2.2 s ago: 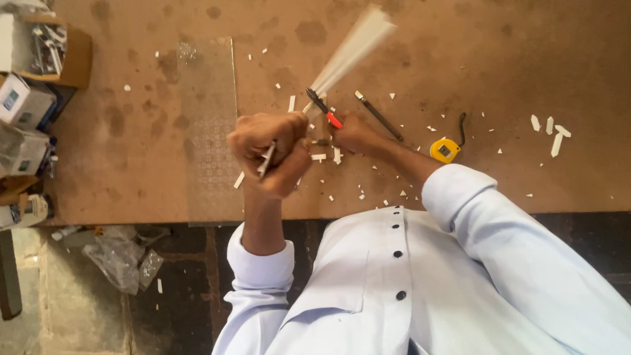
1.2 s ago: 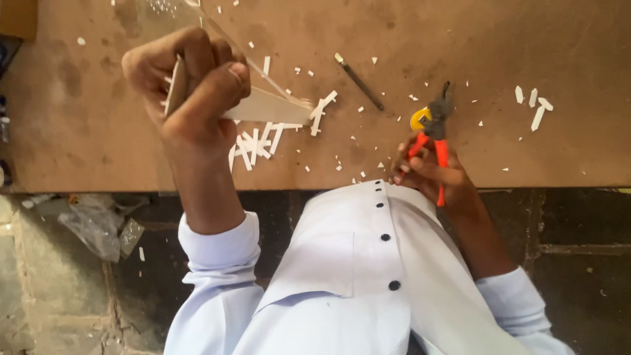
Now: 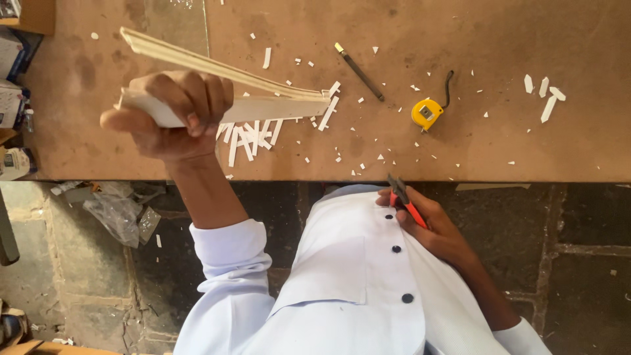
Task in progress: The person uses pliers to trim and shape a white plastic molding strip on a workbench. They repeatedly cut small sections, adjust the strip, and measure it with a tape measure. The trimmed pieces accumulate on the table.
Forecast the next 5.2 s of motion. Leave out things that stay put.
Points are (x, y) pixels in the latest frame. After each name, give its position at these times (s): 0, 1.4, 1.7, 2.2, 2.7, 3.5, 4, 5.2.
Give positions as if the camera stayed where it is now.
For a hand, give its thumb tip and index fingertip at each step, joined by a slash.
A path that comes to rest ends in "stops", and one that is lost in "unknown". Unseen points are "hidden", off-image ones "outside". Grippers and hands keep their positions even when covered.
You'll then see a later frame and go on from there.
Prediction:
white plastic molding strip: (229, 97) (261, 65) (263, 50) (272, 46) (270, 52) (286, 78) (285, 107) (262, 93)
orange-handled cutting pliers: (405, 201) (362, 133) (354, 123) (355, 120) (354, 114) (347, 116) (348, 129) (357, 138)
left hand: (95, 123)/(185, 125) (238, 41)/(275, 52) (258, 29)/(286, 41) (268, 35)/(289, 40) (272, 50)/(293, 51) (267, 83)/(290, 81) (260, 118)/(285, 111) (241, 92)/(258, 98)
right hand: (398, 213)/(387, 199) (353, 144)/(363, 140) (343, 133)/(356, 131) (355, 128)/(356, 126) (359, 129)/(355, 122) (349, 128)/(341, 121) (341, 141)/(349, 146) (350, 145)/(346, 134)

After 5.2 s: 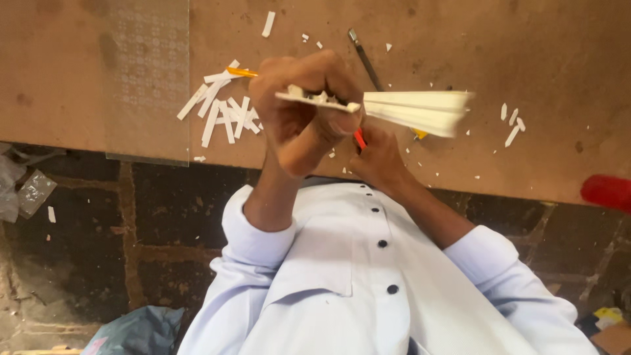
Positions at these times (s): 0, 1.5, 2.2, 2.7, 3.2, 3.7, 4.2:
white plastic molding strip: (373, 106) (430, 123) (416, 99) (349, 86) (435, 105) (376, 89) (353, 107)
orange-handled cutting pliers: (361, 138) (359, 130) (354, 116) (353, 102) (361, 127) (339, 108) (329, 109)
left hand: (359, 104)/(351, 106) (400, 118)/(388, 110) (376, 120)/(369, 110) (357, 109)/(349, 100) (397, 114)/(386, 110) (360, 107)/(356, 97) (330, 129)/(335, 112)
right hand: (353, 144)/(350, 132) (347, 160)/(360, 149) (344, 142)/(356, 132) (351, 118)/(354, 112) (347, 149)/(356, 140) (331, 141)/(339, 133) (336, 134)/(337, 123)

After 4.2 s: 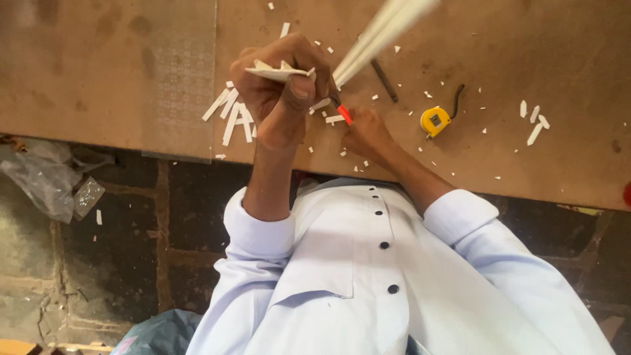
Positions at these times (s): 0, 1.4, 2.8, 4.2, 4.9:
white plastic molding strip: (330, 74) (265, 81) (381, 180) (242, 6) (267, 50)
orange-handled cutting pliers: (342, 110) (321, 104) (385, 146) (438, 124) (447, 146)
left hand: (303, 86)/(321, 86) (169, 83)/(228, 82) (440, 167)/(409, 138) outside (162, 3)/(145, 40)
right hand: (349, 134)/(350, 124) (333, 129)/(335, 126) (378, 168)/(383, 157) (430, 136)/(430, 130) (451, 154)/(457, 136)

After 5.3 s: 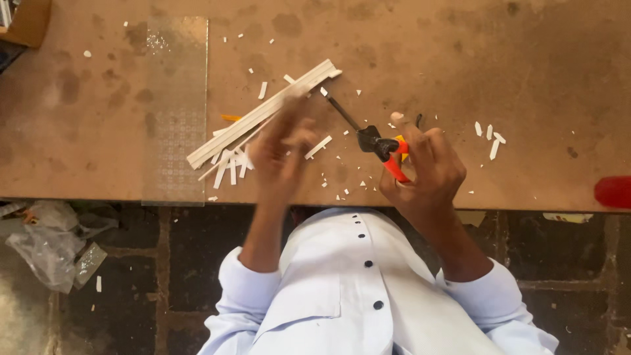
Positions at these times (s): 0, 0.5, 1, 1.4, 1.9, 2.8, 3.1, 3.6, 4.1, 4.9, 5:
orange-handled cutting pliers: (387, 153) (415, 178) (417, 189) (421, 196) (424, 208) (409, 227) (406, 222) (416, 222) (415, 218) (402, 224) (403, 224)
left hand: (303, 133)/(288, 103) (406, 186)/(405, 162) (404, 196)/(406, 169) (410, 202)/(414, 174) (411, 225)/(431, 186) (400, 230)/(410, 204) (402, 220)/(402, 204) (402, 212)/(414, 194) (400, 196)/(404, 194) (388, 201)/(403, 181) (387, 193)/(397, 179)
right hand: (400, 153)/(398, 117) (394, 159)/(430, 131) (399, 171)/(439, 144) (389, 187)/(430, 165) (403, 197)/(414, 177) (387, 238)/(374, 205) (392, 262)/(377, 244) (402, 280)/(383, 249) (429, 237)/(409, 264) (426, 227)/(391, 287) (432, 224)/(383, 266)

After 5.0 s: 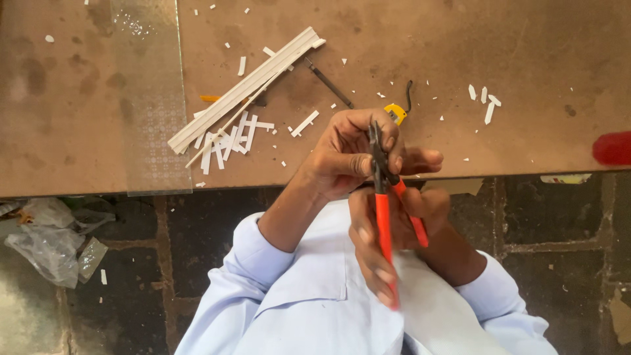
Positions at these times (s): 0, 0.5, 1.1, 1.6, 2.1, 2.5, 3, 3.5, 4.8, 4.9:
orange-handled cutting pliers: (388, 195) (410, 167) (416, 165) (420, 171) (390, 160) (249, 166) (244, 161) (295, 148) (307, 146) (309, 143)
dark slim tool with metal head: (329, 85) (329, 85) (329, 85) (329, 85) (329, 85) (329, 85) (329, 85) (341, 78) (369, 132) (368, 136)
left hand: (370, 163)/(381, 147) (393, 151)/(374, 146) (394, 159)/(396, 132) (406, 161)/(418, 136) (385, 151)/(390, 150) (262, 157)/(251, 151) (254, 155)/(246, 149) (312, 154)/(308, 145) (321, 152)/(325, 164) (322, 145)/(330, 157)
right hand: (418, 193)/(368, 241) (374, 189)/(377, 209) (387, 195)/(371, 221) (400, 194)/(375, 213) (375, 182)/(373, 207) (399, 131)/(399, 125) (340, 98)/(348, 75) (349, 94)/(354, 87) (374, 155)/(373, 163) (376, 159)/(378, 161)

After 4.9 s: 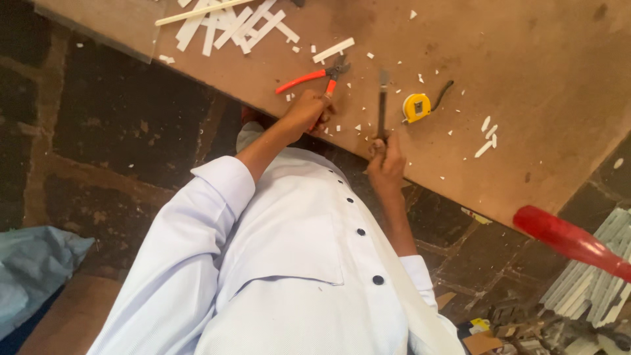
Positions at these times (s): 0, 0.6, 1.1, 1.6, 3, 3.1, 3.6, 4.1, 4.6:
orange-handled cutting pliers: (319, 81) (403, 65) (441, 107) (471, 129) (483, 131) (489, 133) (484, 133) (492, 157) (500, 160)
dark slim tool with metal head: (383, 111) (466, 109) (481, 107) outside outside outside outside outside outside
left hand: (332, 93)/(332, 109) (391, 97)/(380, 96) (422, 145)/(400, 144) (438, 163)/(412, 162) (443, 168)/(420, 166) (446, 170)/(422, 167) (447, 173)/(427, 169) (457, 192)/(432, 188) (465, 191)/(441, 188)
right hand: (377, 138)/(375, 140) (440, 145)/(431, 147) (445, 150)/(445, 144) (538, 274)/(542, 253) (531, 230)/(519, 221) (563, 297)/(555, 277) (540, 289)/(528, 272) (536, 313)/(511, 286) (522, 296)/(519, 278)

